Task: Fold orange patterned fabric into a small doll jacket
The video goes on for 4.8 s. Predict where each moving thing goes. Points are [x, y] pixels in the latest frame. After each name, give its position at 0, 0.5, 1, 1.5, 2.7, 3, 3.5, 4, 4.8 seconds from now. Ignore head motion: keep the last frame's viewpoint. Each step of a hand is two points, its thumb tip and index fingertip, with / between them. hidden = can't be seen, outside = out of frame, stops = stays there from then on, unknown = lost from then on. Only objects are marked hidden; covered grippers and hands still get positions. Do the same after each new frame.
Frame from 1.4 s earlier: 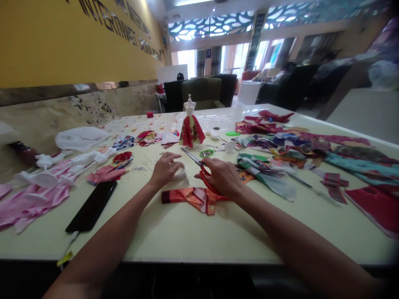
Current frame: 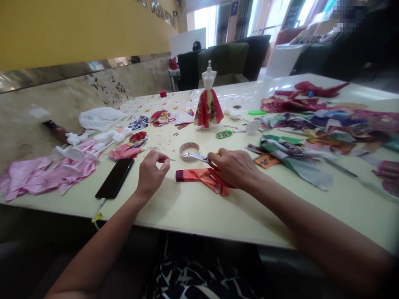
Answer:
red and yellow handled scissors: [209, 162] [251, 150] [254, 148] [254, 148] [265, 139] [274, 137] [264, 145] stops
small strip of white tape: [170, 159] hidden hidden hidden hidden hidden [238, 148] [238, 147] hidden
left hand: [166, 160]/[167, 163] [170, 169]/[171, 171] [175, 172]/[174, 175] [176, 176]/[177, 178] [257, 173]/[251, 172] [255, 158]/[247, 156] [248, 151]/[241, 148] [246, 151]/[240, 147] [251, 155]/[252, 157]
right hand: [213, 163]/[214, 161] [241, 155]/[248, 144] [239, 151]/[249, 144] [239, 152]/[248, 144] [255, 144]/[262, 137] [262, 145]/[268, 134] [260, 158]/[262, 146] stops

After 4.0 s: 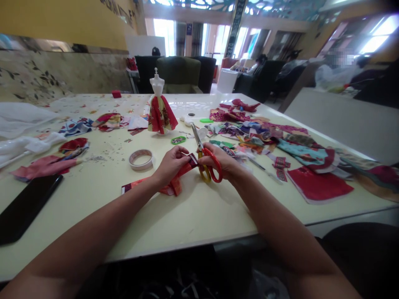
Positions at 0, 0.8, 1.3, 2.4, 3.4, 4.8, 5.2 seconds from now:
left hand: [192, 157]/[188, 154] [196, 161]/[197, 163] [194, 162]/[193, 165] [191, 161]/[192, 164] [184, 154]/[184, 157] [186, 155]/[184, 155] [179, 151]/[177, 152]

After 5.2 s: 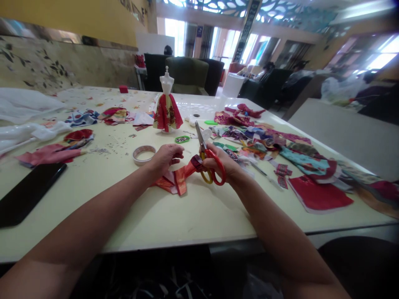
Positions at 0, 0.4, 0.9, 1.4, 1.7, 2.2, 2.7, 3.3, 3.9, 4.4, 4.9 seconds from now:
red and yellow handled scissors: [205, 154] [208, 156] [227, 164] [235, 183] [248, 190] [245, 192] [201, 190] [202, 189] [248, 184] [245, 179] [253, 189]
small strip of white tape: hidden hidden hidden [191, 193] [189, 174] [184, 166] [181, 158] [183, 158] [192, 160] hidden hidden
left hand: [184, 149]/[181, 151] [191, 161]/[191, 164] [190, 187]/[191, 191] [190, 189]/[191, 194] [191, 173]/[189, 178] [184, 162]/[184, 166] [175, 154]/[180, 157] [178, 156]/[181, 159] [189, 159]/[192, 161] [205, 170]/[205, 171] [204, 170]/[205, 170]
right hand: [204, 164]/[202, 153] [207, 166]/[207, 157] [220, 167]/[226, 160] [233, 186]/[234, 178] [245, 193]/[246, 184] [232, 201]/[238, 182] [181, 203]/[190, 184] [183, 198]/[191, 182] [250, 186]/[252, 178] [241, 186]/[238, 180] [218, 192]/[207, 187]

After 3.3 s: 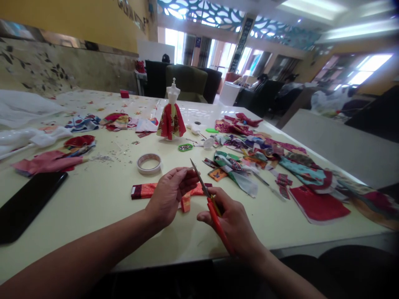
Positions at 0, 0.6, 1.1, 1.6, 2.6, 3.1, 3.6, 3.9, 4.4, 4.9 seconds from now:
red and yellow handled scissors: [211, 201] [251, 194] [248, 189] [256, 199] stops
left hand: [189, 169]/[191, 172] [198, 170]/[200, 172] [211, 180]/[211, 182] [211, 180]/[211, 180] [213, 185]/[213, 186] [214, 189]/[212, 190] [213, 190]/[213, 191] [215, 189]/[214, 192] [211, 187]/[213, 186] [214, 191]/[215, 183]
right hand: [194, 212]/[201, 194] [255, 197]/[256, 189] [248, 198]/[243, 191] [224, 203]/[213, 198] [224, 203]/[214, 198] [224, 203]/[215, 199] [224, 204]/[215, 199] [224, 203]/[215, 200] [222, 204]/[213, 198] [221, 206]/[213, 199]

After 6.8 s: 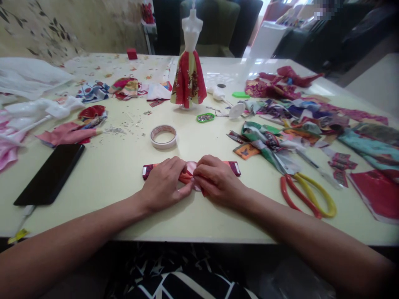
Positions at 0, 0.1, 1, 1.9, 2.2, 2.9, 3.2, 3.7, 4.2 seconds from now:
orange patterned fabric doll jacket: [191, 175] [190, 175] [191, 178] [191, 179] [190, 179] [186, 181] [186, 181] stops
left hand: [190, 179]/[184, 176] [192, 181]/[185, 176] [182, 180]/[185, 175] [177, 182]/[181, 180] [175, 181]/[178, 185] [169, 189]/[175, 189] [170, 192]/[174, 191] [177, 188]/[176, 188] [175, 184]/[173, 187]
right hand: [197, 177]/[199, 184] [196, 177]/[199, 184] [195, 178]/[197, 185] [195, 178]/[197, 183] [195, 182]/[198, 187] [200, 192]/[196, 196] [200, 194]/[195, 198] [198, 189]/[196, 195] [184, 181]/[182, 180]

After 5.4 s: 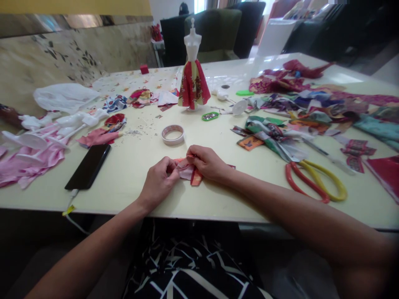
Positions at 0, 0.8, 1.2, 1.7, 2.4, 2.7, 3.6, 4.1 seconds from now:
left hand: [177, 170]/[175, 172] [175, 179]/[175, 183] [174, 174]/[177, 169] [175, 164]/[173, 165] [174, 164]/[177, 165] [174, 172]/[179, 173] [168, 176]/[175, 176] [166, 166]/[173, 166]
right hand: [190, 157]/[192, 161] [189, 181]/[190, 179] [189, 182]/[186, 177] [190, 182]/[185, 179] [190, 181]/[181, 178] [189, 182]/[180, 180] [199, 171]/[196, 174] [201, 159]/[198, 167]

